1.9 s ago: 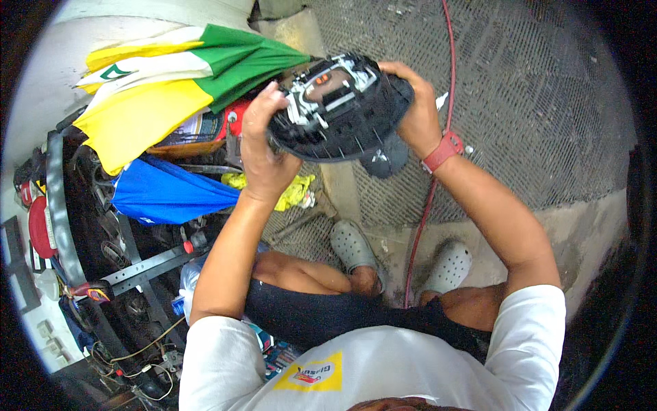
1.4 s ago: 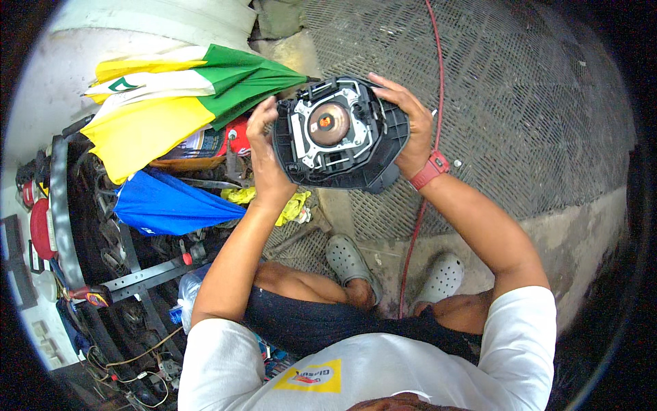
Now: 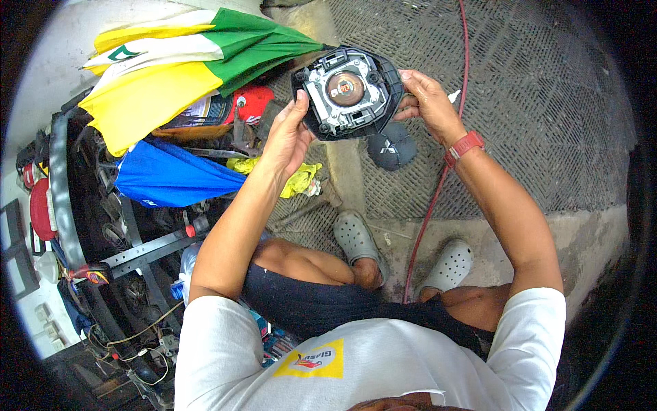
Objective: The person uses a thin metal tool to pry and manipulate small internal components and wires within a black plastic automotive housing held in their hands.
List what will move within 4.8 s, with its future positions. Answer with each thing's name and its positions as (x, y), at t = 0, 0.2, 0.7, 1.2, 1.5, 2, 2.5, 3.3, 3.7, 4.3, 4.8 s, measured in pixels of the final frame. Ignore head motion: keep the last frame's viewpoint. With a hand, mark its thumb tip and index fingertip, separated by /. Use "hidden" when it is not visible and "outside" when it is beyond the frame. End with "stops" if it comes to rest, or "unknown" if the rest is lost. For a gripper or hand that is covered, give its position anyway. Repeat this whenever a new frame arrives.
black plastic airbag housing: (347, 92) (350, 95) (356, 94) (361, 93) (358, 92) (356, 98) (355, 103) (340, 126) (307, 110) (186, 317) (212, 197)
left hand: (299, 88)/(321, 88) (306, 92)/(325, 93) (332, 111)/(329, 93) (349, 131)/(331, 89) (345, 130)/(328, 92) (339, 129)/(324, 92) (334, 118)/(328, 92) (326, 134)/(317, 112) (295, 123)/(282, 108) (176, 333)/(176, 320) (223, 212)/(229, 214)
right hand: (401, 74)/(390, 74) (397, 77)/(388, 78) (399, 77)/(389, 77) (401, 72)/(388, 70) (399, 72)/(387, 70) (395, 80)/(383, 76) (394, 84)/(384, 84) (505, 32)/(493, 24) outside (352, 186)/(342, 174) (435, 189)/(428, 168)

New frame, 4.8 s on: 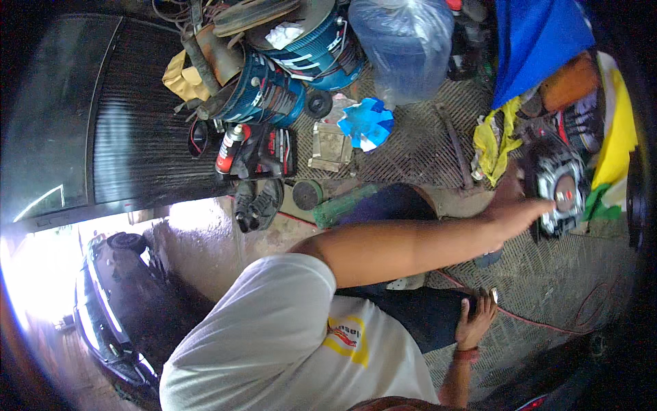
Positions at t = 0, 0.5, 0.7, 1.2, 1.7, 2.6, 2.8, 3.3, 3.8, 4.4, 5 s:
black plastic airbag housing: (556, 188) (486, 254) (405, 286) (259, 351) (224, 339) (147, 223) (156, 221) (154, 202) (116, 193) (110, 187) (136, 234)
left hand: (547, 205)/(526, 159) (473, 274)/(467, 242) (382, 309)/(375, 266) (242, 376)/(237, 326) (200, 356)/(210, 310) (127, 243)/(146, 224) (132, 243)/(152, 228) (110, 232)/(149, 221) (78, 222)/(118, 213) (71, 211)/(107, 209) (102, 268)/(137, 264)
right hand: (470, 298)/(479, 292) (389, 335)/(401, 320) (361, 359)/(385, 341) (394, 390)/(410, 378) (393, 404)/(396, 401) (391, 366)/(396, 358) (451, 317)/(454, 313) (516, 153)/(514, 160) (490, 125)/(488, 132) (498, 174)/(497, 177) (481, 114)/(482, 122)

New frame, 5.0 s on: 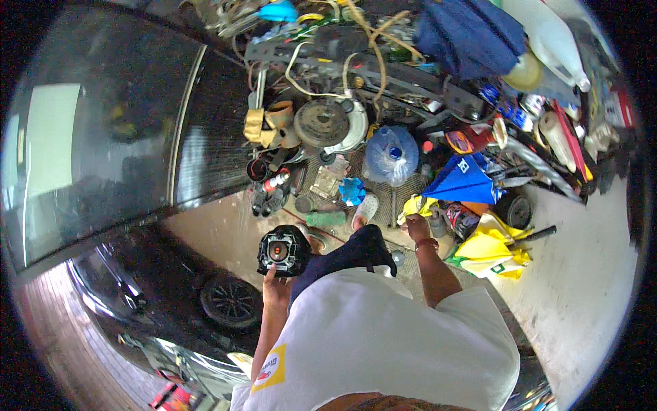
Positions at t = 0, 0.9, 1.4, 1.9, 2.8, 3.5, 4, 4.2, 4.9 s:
black plastic airbag housing: (283, 251) (284, 259) (276, 247) (281, 257) (293, 255) (293, 256) (290, 253) (290, 253) (298, 254)
left hand: (273, 266)/(274, 259) (276, 271)/(280, 268) (272, 255)/(269, 254) (278, 265)/(276, 266) (288, 262)/(286, 261) (286, 265)/(289, 261) (283, 262)/(288, 259) (283, 262)/(288, 259) (290, 266)/(296, 263)
right hand: (403, 218)/(404, 218) (407, 209)/(408, 208) (340, 183)/(340, 176) (272, 132)/(278, 122) (267, 130)/(266, 117) (287, 134)/(288, 125) (290, 134)/(290, 126) stops

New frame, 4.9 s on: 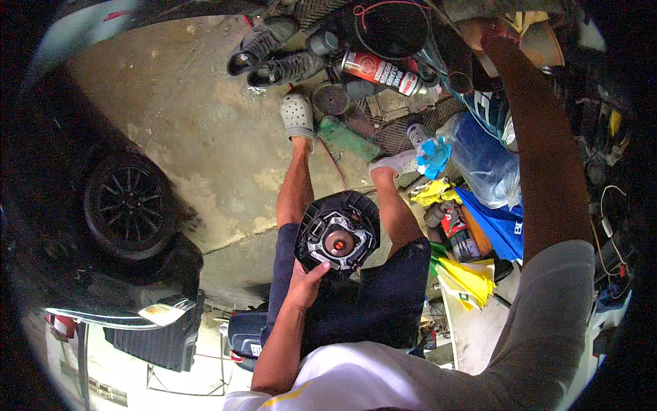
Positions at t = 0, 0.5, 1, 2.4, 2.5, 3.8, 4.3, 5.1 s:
black plastic airbag housing: (338, 233) (337, 232) (336, 232) (319, 225) (328, 233) (374, 265) (378, 245) (398, 238)
thin screwdriver with orange and black handle: hidden hidden hidden hidden hidden (351, 276) (360, 253) (382, 257)
left hand: (330, 264)/(318, 237) (330, 261)/(314, 235) (328, 261)/(317, 236) (298, 251)/(301, 223) (308, 256)/(311, 231) (390, 272)/(387, 248) (396, 250)/(387, 238) (404, 244)/(404, 233)
right hand: (453, 16)/(453, 9) (456, 18)/(455, 12) (456, 18)/(454, 14) (307, 281)/(307, 277) (306, 283)/(304, 280) (360, 271)/(352, 271) (365, 248)/(360, 248) (379, 258)/(381, 255)

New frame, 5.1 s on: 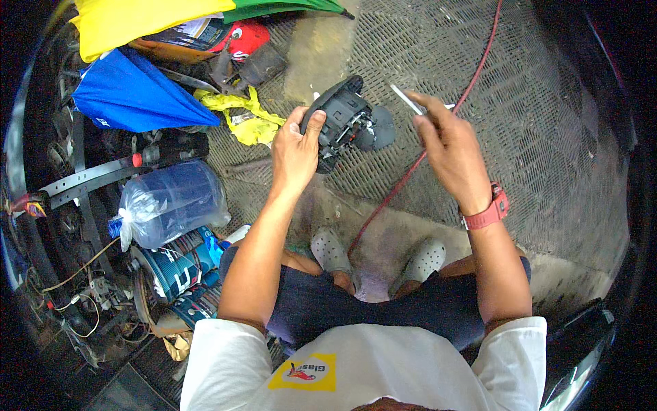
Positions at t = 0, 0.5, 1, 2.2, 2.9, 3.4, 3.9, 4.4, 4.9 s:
black plastic airbag housing: (337, 123) (346, 127) (351, 136) (361, 146) (373, 144) (336, 128) (258, 233) (322, 333) (317, 329)
thin screwdriver with orange and black handle: (413, 106) (384, 135) (380, 141) (437, 104) (437, 121) (474, 85) (485, 115) (365, 276) (359, 282)
left hand: (322, 107)/(319, 115) (338, 116)/(327, 119) (344, 121)/(330, 124) (323, 118)/(340, 130) (327, 115)/(354, 123) (253, 118)/(297, 110) (172, 285)/(202, 240) (262, 317)/(289, 302) (304, 344)/(275, 311)
right hand: (419, 120)/(411, 109) (399, 145)/(391, 133) (396, 153)/(389, 140) (438, 118)/(436, 122) (413, 121)/(412, 126) (454, 65)/(444, 76) (463, 108)/(453, 119) (352, 307)/(357, 281) (348, 316)/(351, 289)

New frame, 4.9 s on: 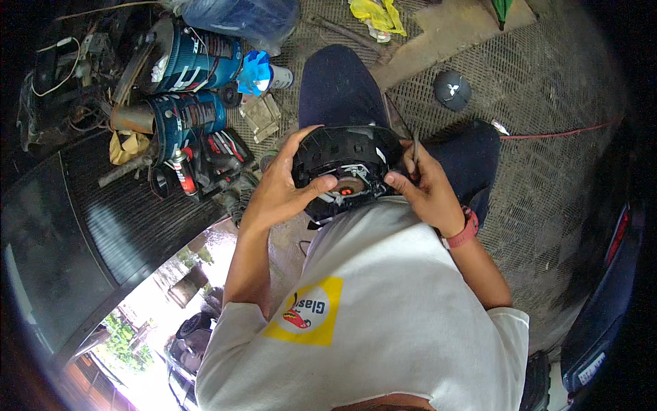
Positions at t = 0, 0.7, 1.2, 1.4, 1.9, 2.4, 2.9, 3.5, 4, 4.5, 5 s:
black plastic airbag housing: (346, 172) (350, 181) (357, 182) (356, 181) (350, 178) (347, 175) (345, 176) (346, 178) stops
thin screwdriver with orange and black handle: (415, 154) (382, 187) (369, 193) (371, 194) (359, 191) (355, 183) (355, 178) (357, 185) (369, 180) (373, 172) (372, 174)
left hand: (332, 175)/(315, 131) (353, 192)/(334, 143) (362, 197)/(343, 147) (360, 194)/(344, 146) (349, 190)/(337, 144) (349, 186)/(334, 142) (350, 189)/(330, 137) (349, 192)/(338, 145) (349, 194)/(340, 145) stops
right hand: (384, 177)/(397, 158) (401, 201)/(391, 186) (397, 221)/(379, 199) (396, 224)/(381, 198) (378, 218)/(366, 195) (378, 207)/(367, 189) (373, 190)/(368, 181) (380, 203)/(367, 185) (385, 187)/(378, 178) (386, 176)/(374, 170) (384, 178)/(372, 172)

